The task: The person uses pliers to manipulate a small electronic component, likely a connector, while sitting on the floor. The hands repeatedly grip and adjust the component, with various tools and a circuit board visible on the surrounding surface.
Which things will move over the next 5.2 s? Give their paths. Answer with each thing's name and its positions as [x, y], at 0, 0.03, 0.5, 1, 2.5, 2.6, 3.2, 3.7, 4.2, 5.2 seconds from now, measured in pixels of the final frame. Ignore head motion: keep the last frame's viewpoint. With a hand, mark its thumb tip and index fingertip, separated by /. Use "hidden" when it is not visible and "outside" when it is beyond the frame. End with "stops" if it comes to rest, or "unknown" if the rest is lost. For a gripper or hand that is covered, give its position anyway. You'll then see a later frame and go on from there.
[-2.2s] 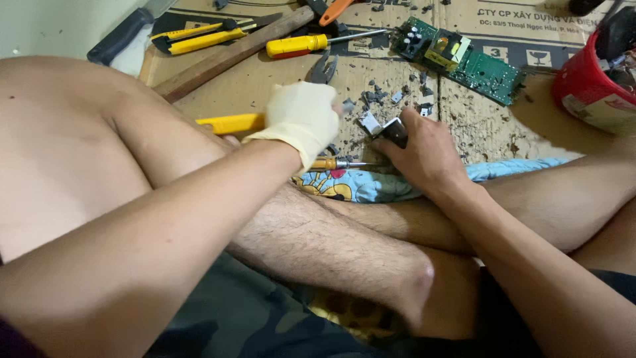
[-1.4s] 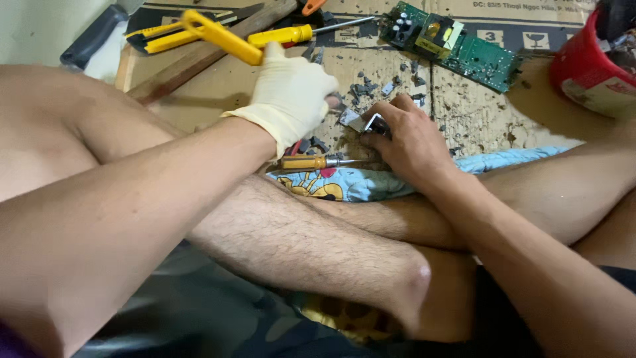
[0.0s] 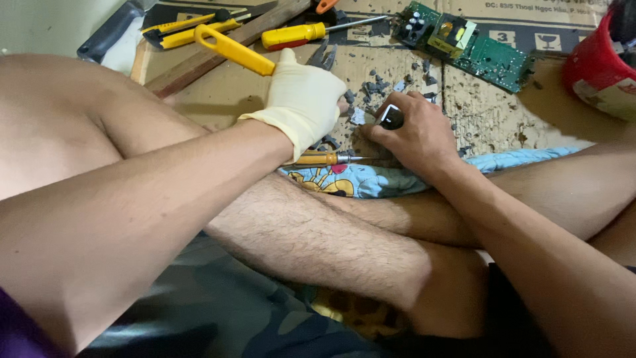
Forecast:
yellow-handled knife: [255, 62] [255, 62] [256, 64] [254, 67] [261, 109] [255, 96] [262, 119] [263, 118] [264, 115] [263, 73]
left hand: [343, 99]/[322, 109] [343, 98]/[322, 108] [322, 96]/[320, 111] [329, 97]/[323, 114] [338, 109]/[341, 122] [336, 99]/[338, 113] [335, 111]/[335, 118] [343, 110]/[339, 119] [342, 114]/[341, 122] [345, 103]/[340, 112]
right hand: [364, 126]/[378, 120] [363, 125]/[377, 120] [364, 125]/[379, 120] [364, 122]/[380, 118] [369, 130]/[389, 124] [370, 125]/[389, 122] [366, 132]/[391, 124] [366, 132]/[393, 125] [368, 131]/[393, 123] [378, 125]/[378, 112]

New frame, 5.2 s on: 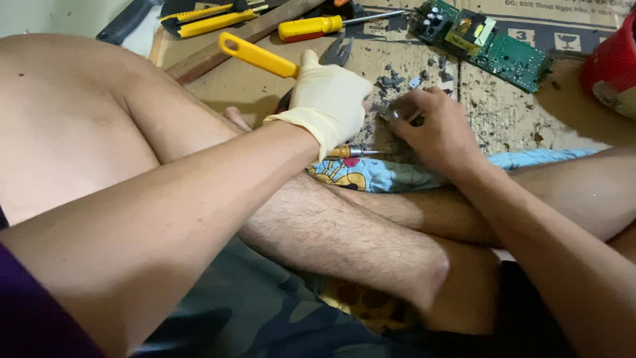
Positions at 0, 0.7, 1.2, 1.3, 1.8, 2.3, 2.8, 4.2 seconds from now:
yellow-handled knife: [278, 65] [285, 67] [280, 74] [282, 73] [280, 78] [286, 104] [287, 119] [289, 119]
left hand: [359, 97]/[353, 107] [371, 97]/[358, 107] [371, 92]/[354, 108] [371, 90]/[355, 107] [375, 94]/[352, 113] [364, 106]/[364, 118] [363, 101]/[359, 105] [370, 104]/[366, 112]
right hand: [392, 121]/[392, 108] [391, 120]/[391, 113] [389, 115]/[394, 111] [389, 115]/[395, 112] [389, 115]/[395, 108] [391, 115]/[398, 114] [384, 128]/[399, 111] [385, 129]/[405, 109]

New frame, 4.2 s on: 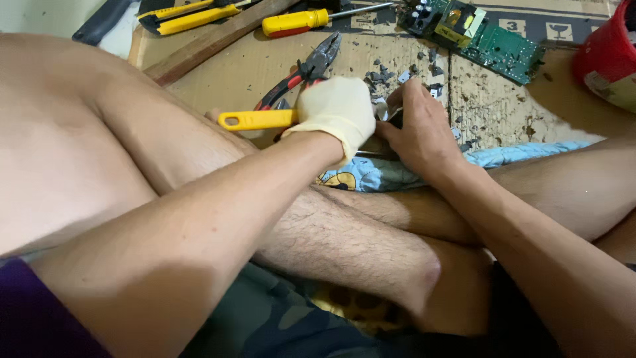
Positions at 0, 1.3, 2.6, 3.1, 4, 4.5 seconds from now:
yellow-handled knife: [276, 118] [265, 115] [266, 113] [267, 114] [263, 111] [274, 117]
small metal heat sink component: [390, 115] [388, 104] stops
left hand: [359, 101]/[356, 109] [356, 95]/[358, 96] [363, 96]/[359, 107] [371, 102]/[362, 111] [347, 89]/[346, 109] [357, 93]/[354, 108]
right hand: [375, 126]/[394, 105] [393, 117]/[401, 100] [394, 124]/[398, 117] [394, 129]/[400, 116] [397, 119]/[398, 108] [400, 120]/[396, 115]

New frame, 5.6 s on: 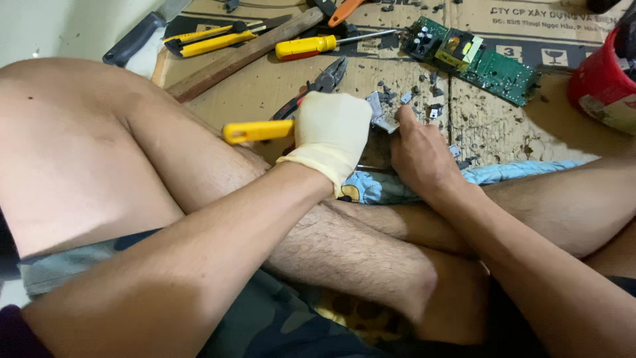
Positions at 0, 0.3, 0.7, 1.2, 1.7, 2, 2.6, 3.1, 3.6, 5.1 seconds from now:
yellow-handled knife: [276, 129] [280, 130] [274, 135] [270, 58] [305, 66] [305, 72] [303, 86] [300, 91] [302, 91] [303, 111]
small metal heat sink component: [385, 122] [384, 123] [377, 125] [392, 131] [405, 123] [400, 124] [401, 124] [400, 125] [401, 123] [404, 121]
left hand: [351, 113]/[352, 128] [351, 113]/[353, 126] [354, 110]/[358, 127] [341, 101]/[342, 107] [362, 104]/[368, 118] [364, 101]/[372, 116] [365, 104]/[368, 126] [364, 112]/[371, 128] [365, 105]/[369, 124] [367, 110]/[375, 131]
right hand: [401, 134]/[398, 128] [400, 134]/[396, 135] [392, 138]/[389, 129] [412, 129]/[403, 131] [415, 132]/[405, 134] [411, 130]/[410, 136] [410, 127]/[409, 136] [412, 129]/[409, 134] [404, 127]/[398, 127] [405, 129]/[404, 127]

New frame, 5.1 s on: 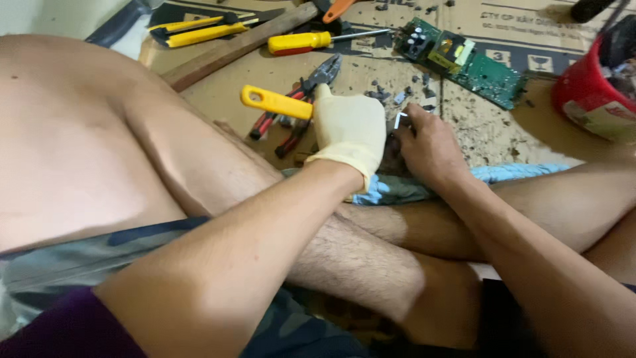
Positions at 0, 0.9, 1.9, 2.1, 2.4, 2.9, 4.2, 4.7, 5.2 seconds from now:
yellow-handled knife: [295, 107] [290, 103] [287, 101] [290, 97] [285, 97] [265, 123] [248, 139] [267, 109] [253, 133]
left hand: [360, 109]/[367, 130] [352, 109]/[363, 125] [354, 114]/[358, 131] [355, 110]/[361, 122] [363, 113]/[361, 118] [360, 116]/[356, 119] [369, 133]/[366, 152] [353, 111]/[355, 115] [355, 126]/[349, 136]
right hand: [397, 128]/[396, 126] [400, 126]/[398, 125] [395, 130]/[393, 127] [399, 127]/[395, 127] [393, 128]/[391, 127] [390, 132]/[386, 151] [390, 129]/[389, 144] [392, 126]/[385, 148] [388, 128]/[391, 144]

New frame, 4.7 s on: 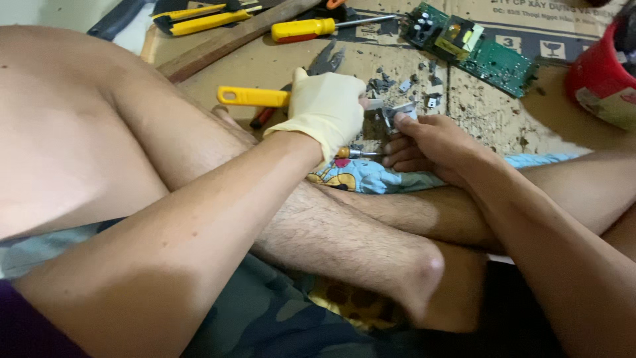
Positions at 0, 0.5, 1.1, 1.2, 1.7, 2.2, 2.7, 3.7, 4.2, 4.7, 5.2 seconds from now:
yellow-handled knife: [272, 97] [258, 121] [276, 136] [277, 138] [294, 124] [284, 114] [284, 97] [256, 115] [279, 91] [283, 88] [283, 93]
left hand: [359, 98]/[362, 103] [361, 114]/[355, 124] [367, 100]/[359, 116] [364, 94]/[362, 111] [380, 102]/[382, 107] [386, 73]/[365, 85] [372, 92]/[375, 100] [364, 103]/[373, 113] [368, 101]/[363, 119] [376, 96]/[363, 113] [376, 97]/[360, 112]
right hand: [399, 114]/[392, 137] [395, 116]/[399, 133] [385, 117]/[388, 137] [386, 116]/[390, 137] [388, 115]/[398, 137] [402, 114]/[397, 138] stops

